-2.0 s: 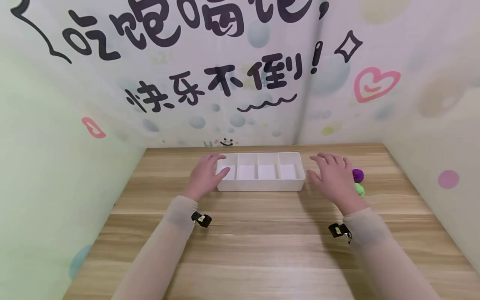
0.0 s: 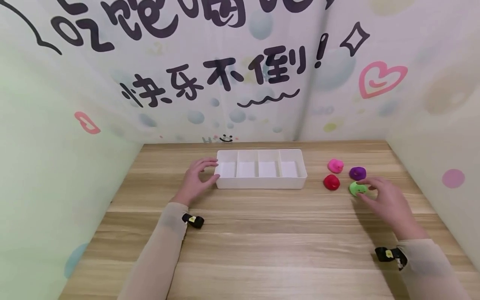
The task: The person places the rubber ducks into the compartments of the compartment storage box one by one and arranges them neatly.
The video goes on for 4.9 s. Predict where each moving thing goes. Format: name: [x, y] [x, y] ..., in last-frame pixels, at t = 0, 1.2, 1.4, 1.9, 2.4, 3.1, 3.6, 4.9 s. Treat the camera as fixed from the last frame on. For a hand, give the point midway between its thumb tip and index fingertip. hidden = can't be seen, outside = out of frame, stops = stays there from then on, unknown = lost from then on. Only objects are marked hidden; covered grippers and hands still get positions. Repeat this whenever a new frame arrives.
green rubber duck: [359, 188] [357, 184] [355, 181] [341, 174] [315, 168] [279, 165] [258, 165] [231, 162]
right hand: [356, 189] [356, 185] [353, 182] [340, 176] [313, 168] [275, 165] [254, 165] [226, 163]

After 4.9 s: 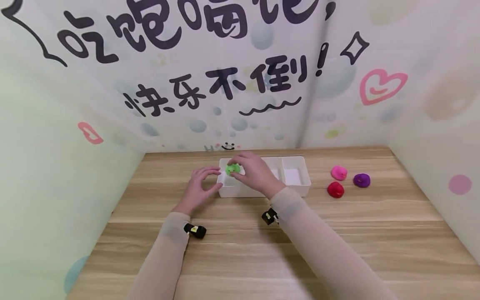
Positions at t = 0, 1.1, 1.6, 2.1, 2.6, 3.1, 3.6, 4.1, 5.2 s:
right hand: [229, 170] [227, 175] [227, 177] [228, 170] [246, 163] [261, 164] [277, 165] [289, 166] [318, 176]

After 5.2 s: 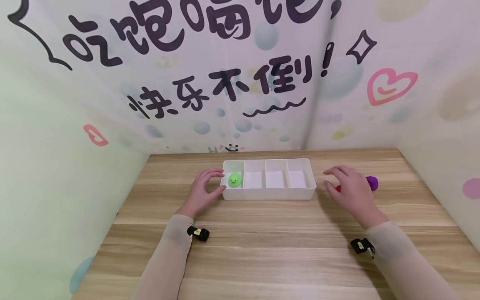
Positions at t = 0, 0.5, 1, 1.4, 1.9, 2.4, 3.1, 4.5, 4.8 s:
red rubber duck: [339, 189] [339, 189] [339, 189] [341, 193] [341, 192] [341, 191] [328, 175] [279, 166] [269, 166]
right hand: [324, 178] [332, 185] [337, 188] [338, 190] [342, 193] [340, 191] [326, 176] [275, 166] [264, 167]

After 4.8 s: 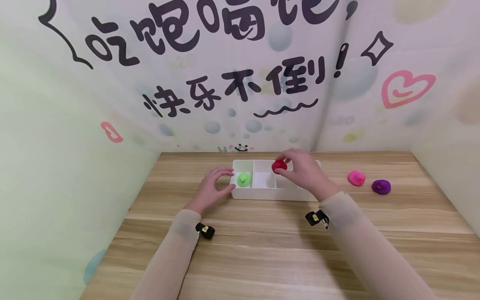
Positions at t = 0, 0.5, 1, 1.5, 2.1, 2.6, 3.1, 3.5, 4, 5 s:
red rubber duck: [280, 167] [267, 172] [263, 176] [264, 179] stops
right hand: [275, 167] [263, 173] [259, 177] [261, 179] [260, 176] [275, 175] [297, 174] [319, 172] [339, 177] [374, 183]

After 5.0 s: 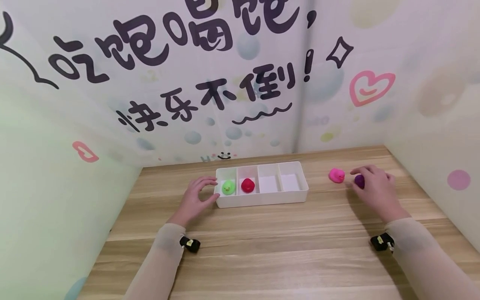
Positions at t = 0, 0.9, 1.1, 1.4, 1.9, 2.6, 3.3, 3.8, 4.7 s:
purple rubber duck: [360, 180] [363, 180] [363, 181] [364, 181] [358, 178] [343, 168] [317, 163] [300, 163] [271, 175]
right hand: [351, 179] [358, 178] [359, 179] [360, 180] [354, 177] [340, 169] [315, 164] [298, 164] [269, 176]

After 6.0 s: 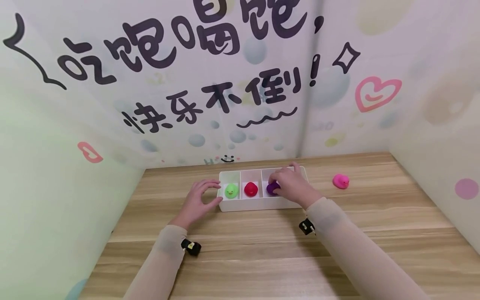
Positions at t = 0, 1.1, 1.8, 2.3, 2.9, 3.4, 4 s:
right hand: [271, 189] [285, 179] [318, 175] [336, 180] stops

